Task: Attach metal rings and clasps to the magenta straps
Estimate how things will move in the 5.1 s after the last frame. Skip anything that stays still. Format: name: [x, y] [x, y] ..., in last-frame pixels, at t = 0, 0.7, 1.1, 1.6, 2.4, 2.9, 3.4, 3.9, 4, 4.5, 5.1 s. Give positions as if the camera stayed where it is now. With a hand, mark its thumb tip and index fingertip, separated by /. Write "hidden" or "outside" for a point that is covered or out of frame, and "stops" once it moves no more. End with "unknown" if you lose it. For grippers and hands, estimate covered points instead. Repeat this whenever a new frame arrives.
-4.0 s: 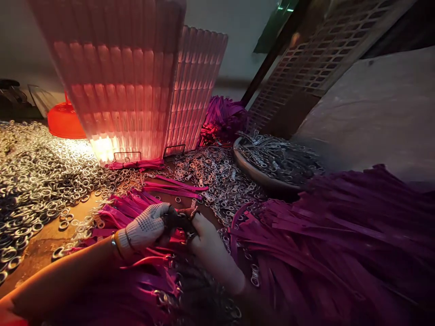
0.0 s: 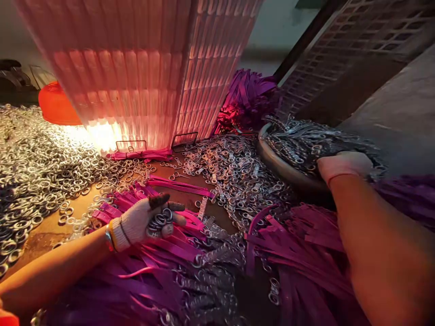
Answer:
handful of metal rings: [160, 222] [156, 236] [147, 246] [145, 247] [142, 248] hidden hidden hidden hidden hidden hidden
magenta strap: [181, 187] [181, 187] [181, 187] [181, 187] [181, 187] [181, 187] [181, 187] [174, 184] [175, 180] [155, 191] [158, 200]
left hand: [172, 199]/[183, 209] [156, 245]/[173, 208] [163, 238]/[168, 238] unknown

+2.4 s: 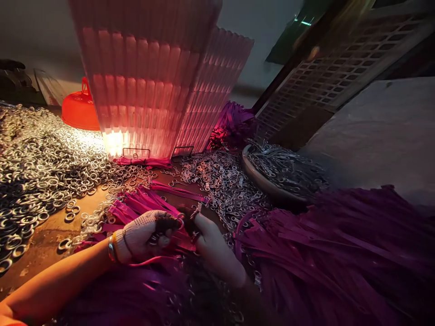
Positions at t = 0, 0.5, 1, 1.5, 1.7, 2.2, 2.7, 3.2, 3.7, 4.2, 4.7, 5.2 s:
handful of metal rings: [158, 235] hidden hidden hidden hidden hidden hidden hidden [157, 206] [162, 221] [157, 221] [167, 226]
bunch of metal clasps: hidden hidden hidden hidden hidden hidden hidden hidden [294, 172] [255, 197] [216, 221] [200, 211]
magenta strap: [177, 191] [177, 191] [177, 191] [175, 188] [176, 185] [159, 193] [161, 201] [162, 198] hidden hidden hidden hidden
left hand: [178, 220]/[175, 227] [191, 234]/[183, 234] [227, 189]/[224, 193] [229, 192]/[226, 193] [212, 192]/[210, 195] [187, 208]/[178, 216] [171, 217]/[173, 223] [153, 209]/[159, 211] [169, 190]/[173, 197] [179, 204]/[178, 213] [174, 210]/[171, 213] [185, 215]/[181, 218]
right hand: [184, 223]/[174, 211] [195, 242]/[190, 240] [212, 242]/[200, 231] [217, 230]/[203, 216] [221, 227]/[208, 211] [196, 223]/[187, 221] [191, 229]/[183, 222] [191, 232]/[188, 226] [293, 172]/[291, 173] unknown

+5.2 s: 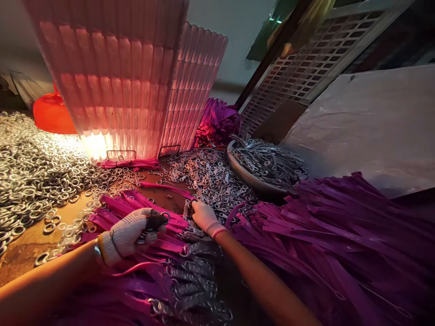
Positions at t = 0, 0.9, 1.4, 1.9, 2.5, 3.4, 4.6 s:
handful of metal rings: [148, 232] [157, 243] hidden hidden hidden hidden [151, 223]
magenta strap: [167, 187] [167, 187] [167, 187] [167, 187] [168, 182] [153, 203] hidden
left hand: [165, 218]/[163, 221] [177, 229]/[172, 234] [191, 239]/[187, 237] [199, 206]/[199, 211] [190, 193]/[187, 197] [167, 217]/[168, 224] [162, 203]/[172, 214]
right hand: [198, 211]/[193, 208] [187, 238]/[181, 235] [191, 240]/[191, 240] [211, 223]/[207, 229] [212, 217]/[201, 208] [184, 226]/[176, 221] [201, 222]/[195, 217]

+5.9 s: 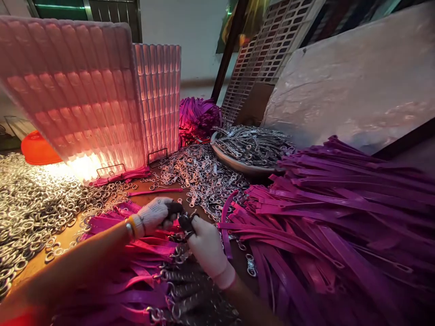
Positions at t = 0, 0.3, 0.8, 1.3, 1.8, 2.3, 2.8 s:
handful of metal rings: [167, 218] [160, 218] [148, 218] hidden hidden hidden hidden
magenta strap: [155, 191] [150, 192] [132, 207] [143, 214] [156, 220] [151, 217] [151, 217]
left hand: [174, 206]/[178, 212] [185, 191]/[182, 190] [162, 207]/[160, 214] [149, 234]/[158, 238] [135, 232]/[140, 236] unknown
right hand: [187, 226]/[185, 234] [181, 234]/[169, 230] [181, 223]/[172, 223] [176, 236]/[167, 233] [175, 244]/[173, 241] [149, 249]/[155, 227] [146, 251]/[152, 233]

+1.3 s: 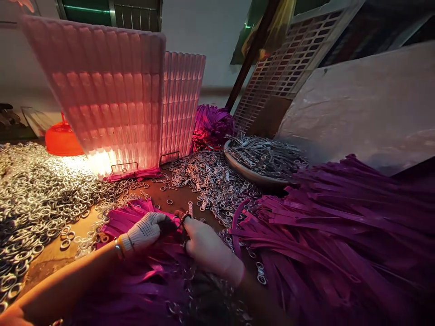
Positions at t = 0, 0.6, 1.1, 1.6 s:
magenta strap: [155, 211] [167, 218] [160, 215] [160, 215]
left hand: [165, 231]/[173, 235] [153, 227]/[157, 232] unknown
right hand: [191, 235]/[182, 231] [190, 243]/[187, 240] [164, 245]/[168, 225] [160, 247]/[164, 231]

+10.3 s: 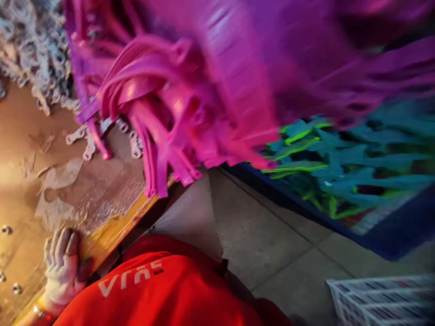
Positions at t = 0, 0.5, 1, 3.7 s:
bundle of magenta straps: [156, 109] [156, 109] [156, 109] [76, 166]

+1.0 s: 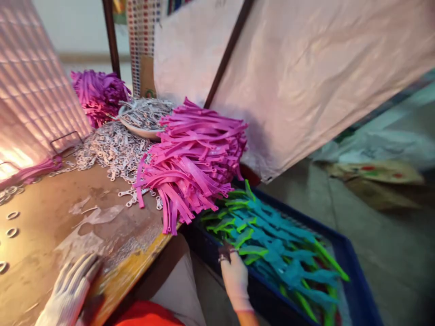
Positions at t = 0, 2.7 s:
bundle of magenta straps: [170, 186] [129, 203]
left hand: [93, 301]/[101, 265] [122, 196]/[138, 185]
right hand: [225, 252]/[218, 247] [132, 208]/[134, 194]

